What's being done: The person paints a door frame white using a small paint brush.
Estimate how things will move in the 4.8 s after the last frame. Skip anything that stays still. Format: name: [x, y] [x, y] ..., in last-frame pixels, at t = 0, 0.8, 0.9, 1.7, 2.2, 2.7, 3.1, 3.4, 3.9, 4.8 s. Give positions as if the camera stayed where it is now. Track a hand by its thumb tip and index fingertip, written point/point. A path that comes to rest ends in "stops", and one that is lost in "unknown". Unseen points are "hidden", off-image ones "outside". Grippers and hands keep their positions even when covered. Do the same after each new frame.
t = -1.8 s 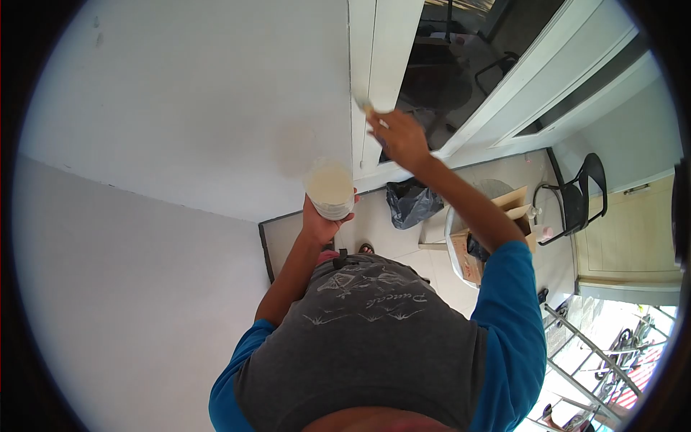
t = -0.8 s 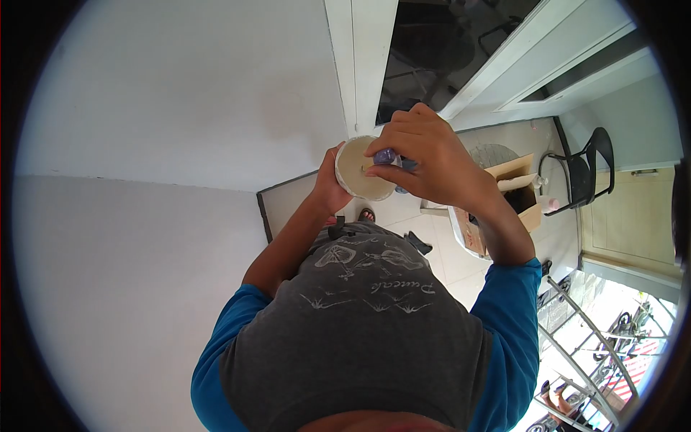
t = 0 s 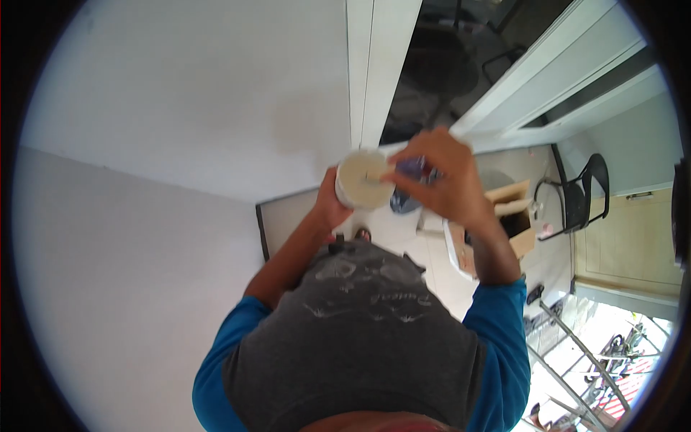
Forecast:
clear plastic paint cup: [365, 180] [361, 176] [362, 176] [363, 170] [365, 169] [361, 165] [349, 156] [338, 145] [313, 136] [372, 112]
small paint brush with purple-tipped handle: [395, 173] [390, 178] [392, 178] [394, 169] [394, 168] [400, 164] [369, 151] [349, 136] [343, 122] [420, 93]
left hand: [339, 165]/[364, 161] [341, 162]/[368, 160] [342, 162]/[368, 160] [345, 158]/[371, 154] [347, 156]/[372, 153] [338, 153]/[367, 151] [326, 145]/[355, 142] [314, 133]/[342, 132] [286, 130]/[312, 126] [348, 107]/[373, 104]
right hand: [390, 183]/[397, 164] [381, 186]/[395, 173] [379, 184]/[391, 168] [380, 178]/[392, 160] [381, 178]/[392, 161] [388, 167]/[402, 155] [359, 153]/[373, 144] [340, 137]/[355, 127] [361, 106]/[373, 111] [426, 86]/[441, 86]

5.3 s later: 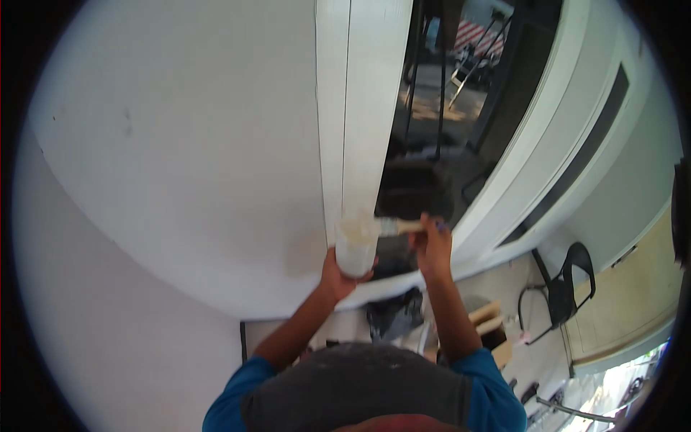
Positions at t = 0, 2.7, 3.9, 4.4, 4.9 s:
clear plastic paint cup: [356, 244] [342, 257] hidden [340, 258] [345, 260]
small paint brush with purple-tipped handle: [406, 227] hidden hidden outside outside
left hand: [338, 244]/[364, 242] [324, 262]/[347, 255] unknown

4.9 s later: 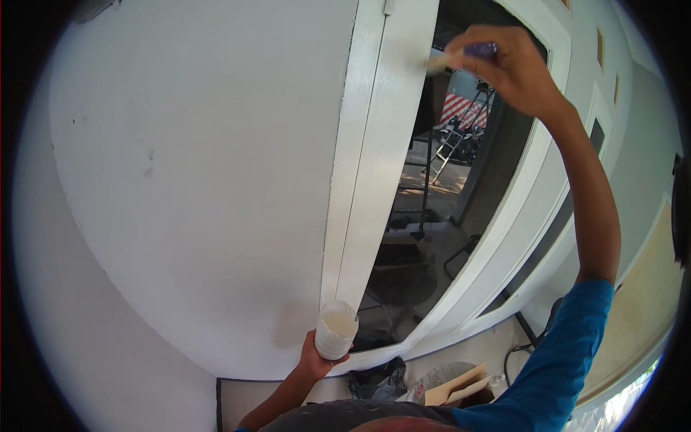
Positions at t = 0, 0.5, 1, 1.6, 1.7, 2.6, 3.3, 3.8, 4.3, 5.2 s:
small paint brush with purple-tipped handle: [453, 58] [440, 67] [428, 75] [413, 93] [415, 21] hidden hidden hidden [422, 48] hidden
right hand: [456, 62]/[456, 49] outside [434, 69]/[433, 60] [416, 63]/[416, 49] outside/[438, 1] outside outside outside [433, 23]/[437, 24] outside

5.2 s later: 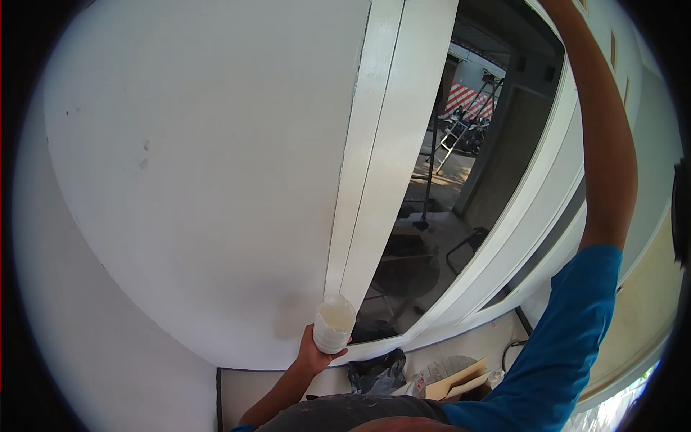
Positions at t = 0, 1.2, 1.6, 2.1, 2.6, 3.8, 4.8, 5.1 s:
clear plastic paint cup: [334, 324] [328, 341] [329, 367] [328, 402] [321, 422] [288, 427] [306, 426] outside
small paint brush with purple-tipped handle: hidden [367, 280] [397, 327] [412, 388] outside outside outside outside
left hand: [317, 325]/[337, 322] [311, 339]/[334, 334] [315, 358]/[340, 358] [312, 387]/[338, 393] [295, 409]/[322, 408] [264, 409]/[293, 407] [286, 415]/[312, 413] [308, 422]/[334, 420]
right hand: outside [376, 299]/[372, 292] [403, 324]/[401, 322] [430, 387]/[428, 382] outside outside outside outside

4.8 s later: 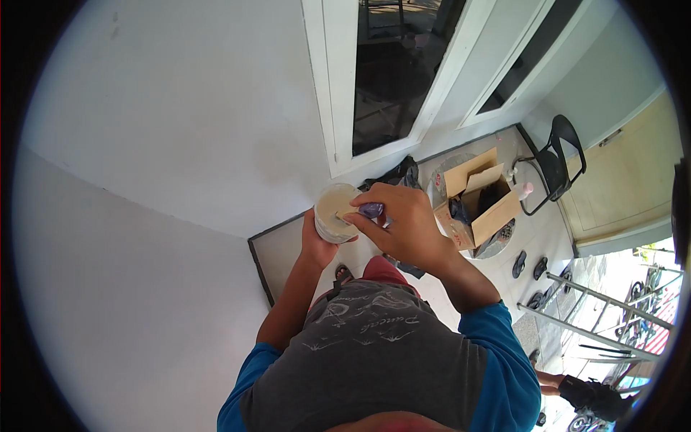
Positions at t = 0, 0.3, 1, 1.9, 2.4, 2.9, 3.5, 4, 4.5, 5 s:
clear plastic paint cup: [337, 213] [361, 215] [452, 242] [451, 203] [417, 154] [402, 133] [435, 97] [449, 80] [442, 81] [431, 80]
small paint brush with purple-tipped handle: [357, 213] [396, 215] [510, 252] [515, 204] [469, 146] [455, 114] [480, 85] [498, 69] outside hidden
left hand: [312, 205]/[338, 195] [337, 206]/[363, 197] [435, 228]/[455, 225] [432, 198]/[452, 196] [393, 142]/[418, 144] [382, 125]/[404, 127] [418, 90]/[440, 96] [435, 74]/[456, 83] [427, 73]/[449, 82] [417, 72]/[438, 80]
right hand: [353, 220]/[360, 204] [391, 221]/[398, 209] [507, 253]/[511, 246] [519, 194]/[518, 201] [495, 141]/[487, 146] [473, 107]/[465, 113] [496, 83]/[491, 88] [514, 74]/[506, 72] outside unknown

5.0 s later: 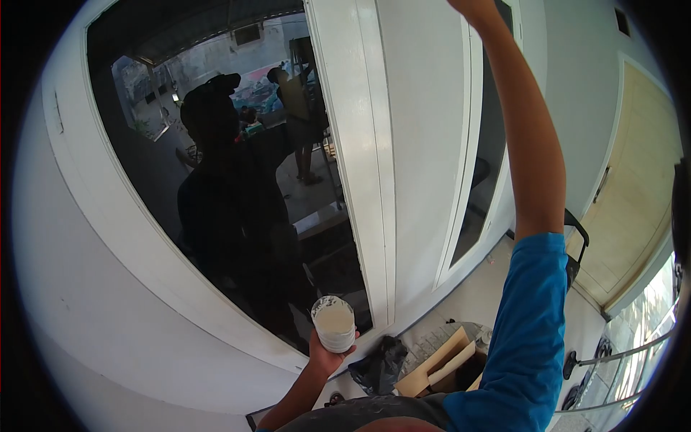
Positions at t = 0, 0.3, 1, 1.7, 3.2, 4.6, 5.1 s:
clear plastic paint cup: [334, 324] [334, 322] hidden hidden [338, 328] [347, 335] [337, 343]
small paint brush with purple-tipped handle: hidden hidden hidden hidden [431, 64] [402, 203] [400, 221]

